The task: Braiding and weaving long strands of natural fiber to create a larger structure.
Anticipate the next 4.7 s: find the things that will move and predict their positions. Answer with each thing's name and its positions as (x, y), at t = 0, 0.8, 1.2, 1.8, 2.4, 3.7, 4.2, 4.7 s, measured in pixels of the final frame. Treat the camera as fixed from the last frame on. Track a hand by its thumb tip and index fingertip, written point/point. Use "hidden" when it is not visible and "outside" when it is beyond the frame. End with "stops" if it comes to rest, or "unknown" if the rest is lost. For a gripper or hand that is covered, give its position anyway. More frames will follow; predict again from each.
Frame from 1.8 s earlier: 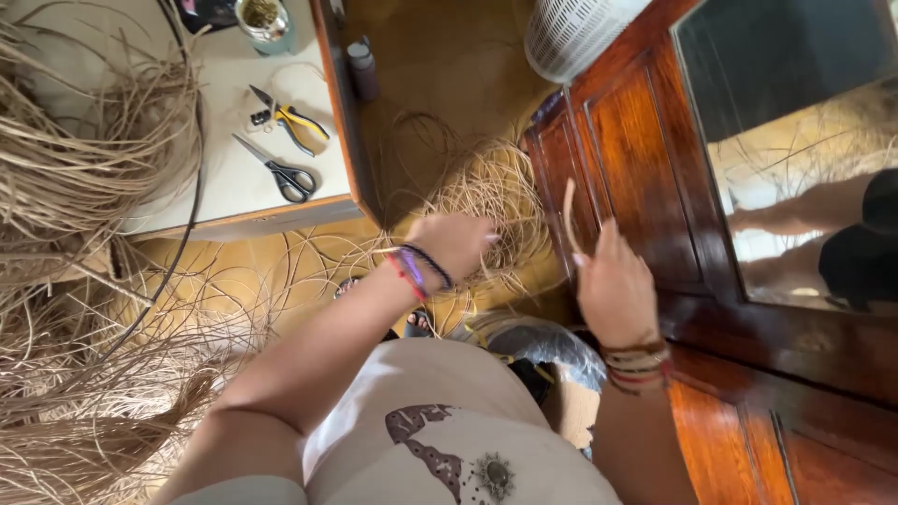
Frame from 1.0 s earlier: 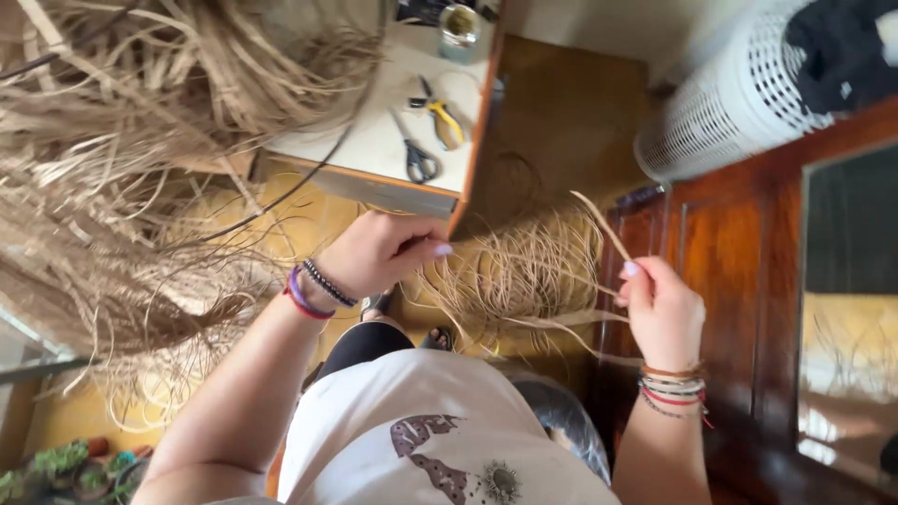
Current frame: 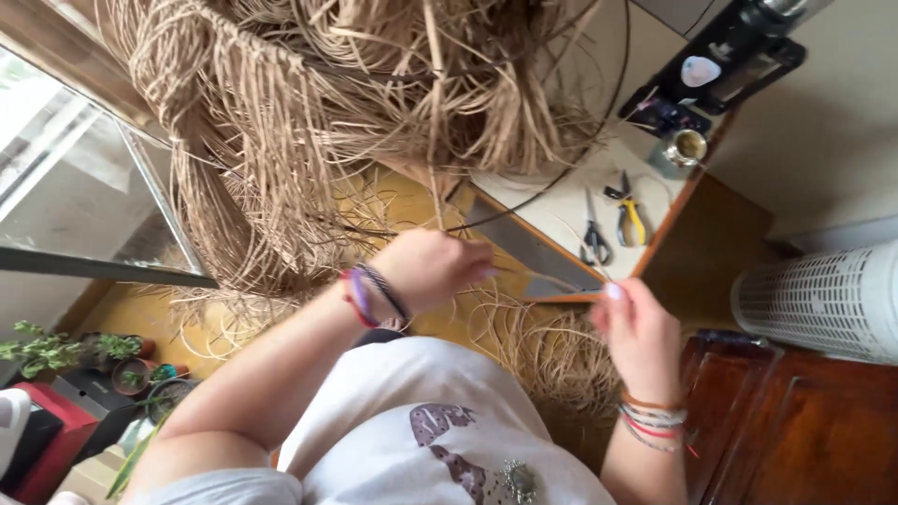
long tan fiber strand: (554, 281) (459, 217) (429, 206) (446, 221) (448, 208) (477, 260) (479, 273) (462, 267)
left hand: (489, 273)/(486, 264) (404, 190)/(407, 179) (408, 175)/(413, 178) (410, 167)/(363, 63) (322, 160)/(318, 167) (397, 295)/(412, 224) (417, 300)/(414, 235) (350, 303)/(367, 268)
right hand: (614, 292)/(603, 294) (489, 236)/(473, 241) (458, 234)/(446, 235) (468, 243)/(461, 243) (549, 279)/(545, 274) (545, 287)/(536, 274) (562, 289)/(549, 282) (536, 279)/(530, 276)

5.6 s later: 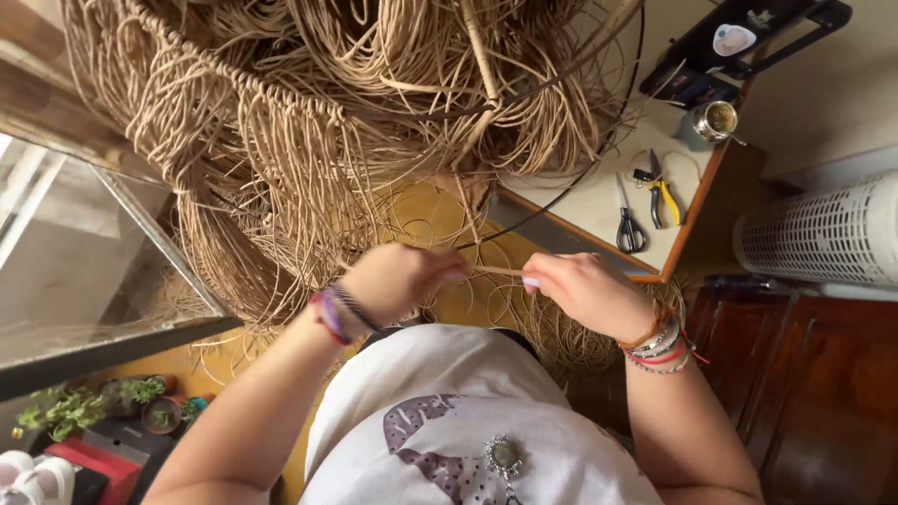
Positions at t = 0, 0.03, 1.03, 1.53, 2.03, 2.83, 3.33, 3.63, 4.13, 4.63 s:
long tan fiber strand: (494, 271) (491, 266) (375, 121) (414, 136) (452, 160) (459, 168) (452, 194) (459, 175) (458, 181) (460, 184)
left hand: (466, 275)/(474, 264) (455, 268)/(466, 260) (435, 216)/(437, 194) (419, 148)/(404, 132) (458, 164)/(457, 171) (456, 187)/(457, 175) (445, 216)/(455, 250) (467, 195)/(461, 202) (459, 232)/(454, 242) (460, 252)/(455, 255)
right hand: (530, 276)/(519, 278) (534, 275)/(523, 276) (438, 121)/(429, 108) (424, 117)/(401, 102) (476, 189)/(469, 194) (467, 166)/(454, 179) (460, 181)/(449, 181) (471, 172)/(458, 181) stops

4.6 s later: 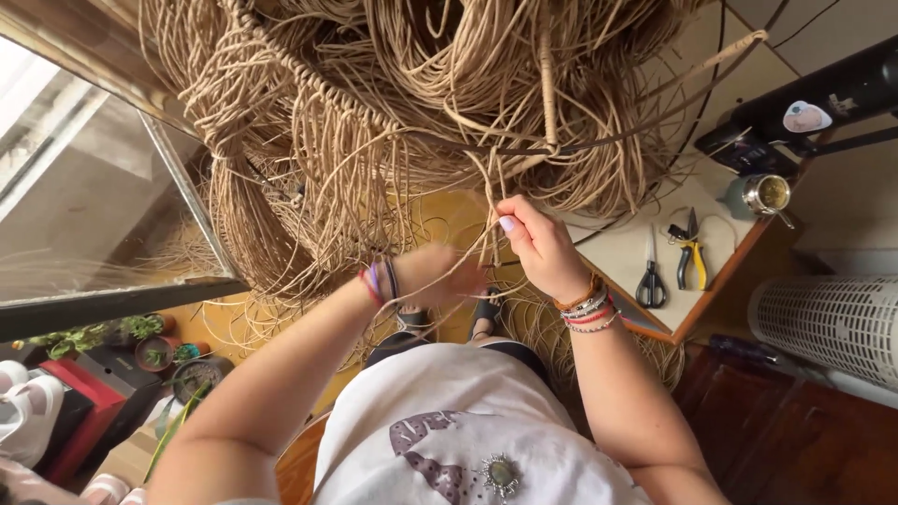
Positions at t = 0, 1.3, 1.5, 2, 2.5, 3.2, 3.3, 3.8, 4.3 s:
long tan fiber strand: (492, 222) (493, 219) (496, 213) (490, 218) (486, 211) (474, 213) (475, 208) (472, 209) (461, 211)
left hand: (477, 288)/(471, 288) (446, 290)/(446, 293) (489, 222)/(497, 236) (462, 303)/(450, 300) (466, 274)/(455, 286) (458, 275)/(446, 285) (486, 217)/(482, 236) (459, 266)/(450, 279) (428, 250)/(434, 201)
right hand: (510, 218)/(496, 218) (504, 221)/(499, 209) (501, 216)/(498, 206) (498, 219)/(495, 210) (499, 213)/(492, 205) (488, 223)/(478, 215) (484, 219)/(476, 212) (482, 218)/(474, 208) (468, 221)/(464, 218)

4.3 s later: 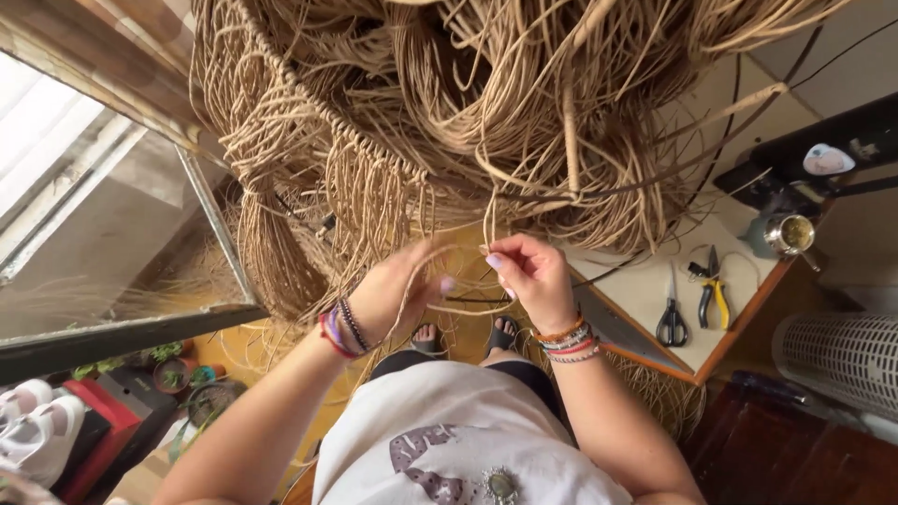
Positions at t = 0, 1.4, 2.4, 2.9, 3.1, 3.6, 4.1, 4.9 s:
long tan fiber strand: (483, 248) (455, 202) (471, 216) (465, 198) (442, 190) (419, 236) hidden hidden
left hand: (449, 285)/(456, 238) (397, 76)/(422, 85) (458, 226)/(461, 194) (468, 201)/(473, 210) (440, 188)/(468, 211) (380, 314)/(373, 320) (522, 380)/(471, 374) (651, 451)/(656, 452)
right hand: (490, 258)/(485, 254) (476, 258)/(466, 261) (447, 265)/(453, 305) (478, 206)/(478, 187) (479, 201)/(475, 188) (509, 292)/(500, 281) (676, 453)/(674, 438) (627, 459)/(655, 462)

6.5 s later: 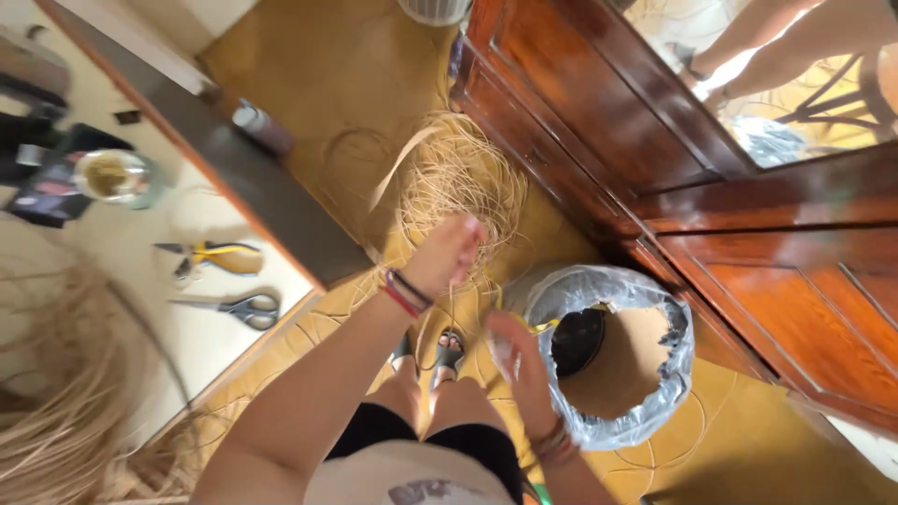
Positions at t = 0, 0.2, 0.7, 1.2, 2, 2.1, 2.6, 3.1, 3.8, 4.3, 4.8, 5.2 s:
long tan fiber strand: (456, 224) (448, 316) (488, 225) (511, 313) (496, 263) (521, 285) (522, 320) (528, 352) (470, 418) (511, 435) (362, 402) (408, 501)
left hand: (471, 222)/(483, 249) (475, 347)/(476, 349) (491, 252)/(517, 255) (533, 351)/(541, 299) (512, 312)/(525, 288) (535, 340)/(532, 316) (502, 306)/(522, 290) (520, 381)/(531, 387) (427, 397)/(472, 369) (514, 464)/(475, 468) outside outside/(364, 491)
right hand: (502, 346)/(492, 322) (540, 280)/(495, 263) (492, 378)/(500, 368) (530, 396)/(515, 378) (524, 394)/(510, 394) (529, 348)/(506, 355) (526, 360)/(511, 375) (555, 257)/(510, 276) (494, 402)/(481, 410) (506, 374)/(512, 376) (559, 304)/(552, 306) (421, 490)/(409, 488)

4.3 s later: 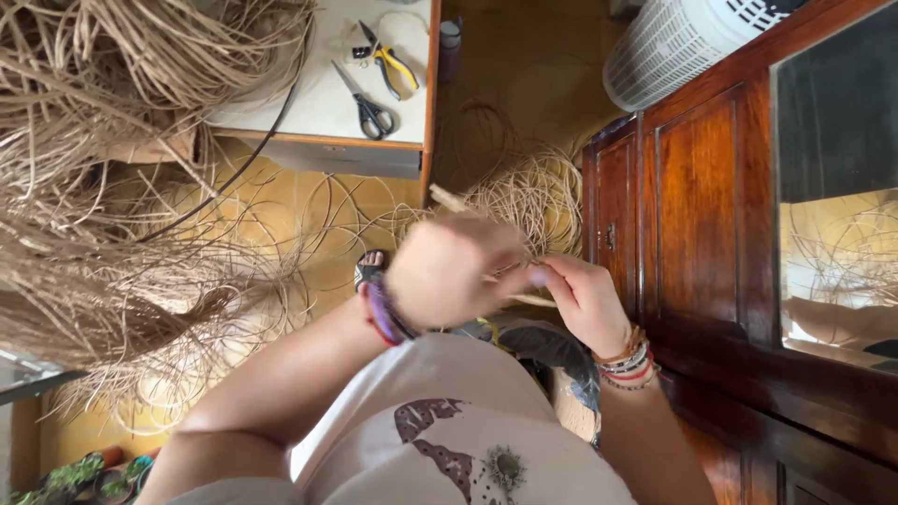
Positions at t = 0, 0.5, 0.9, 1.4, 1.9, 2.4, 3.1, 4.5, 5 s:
long tan fiber strand: (522, 288) (454, 185) (421, 268) (255, 245) (112, 240) (19, 253) (29, 230) outside outside
left hand: (538, 274)/(509, 259) (257, 195)/(271, 195) (406, 291)/(399, 238) (260, 284)/(230, 215) (103, 290)/(20, 187) (13, 291)/outside outside outside outside
right hand: (539, 265)/(536, 276) (620, 244)/(607, 250) (440, 265)/(430, 261) (267, 252)/(264, 251) (114, 250)/(127, 246) (42, 252)/(55, 248) (88, 202)/(106, 208) outside outside

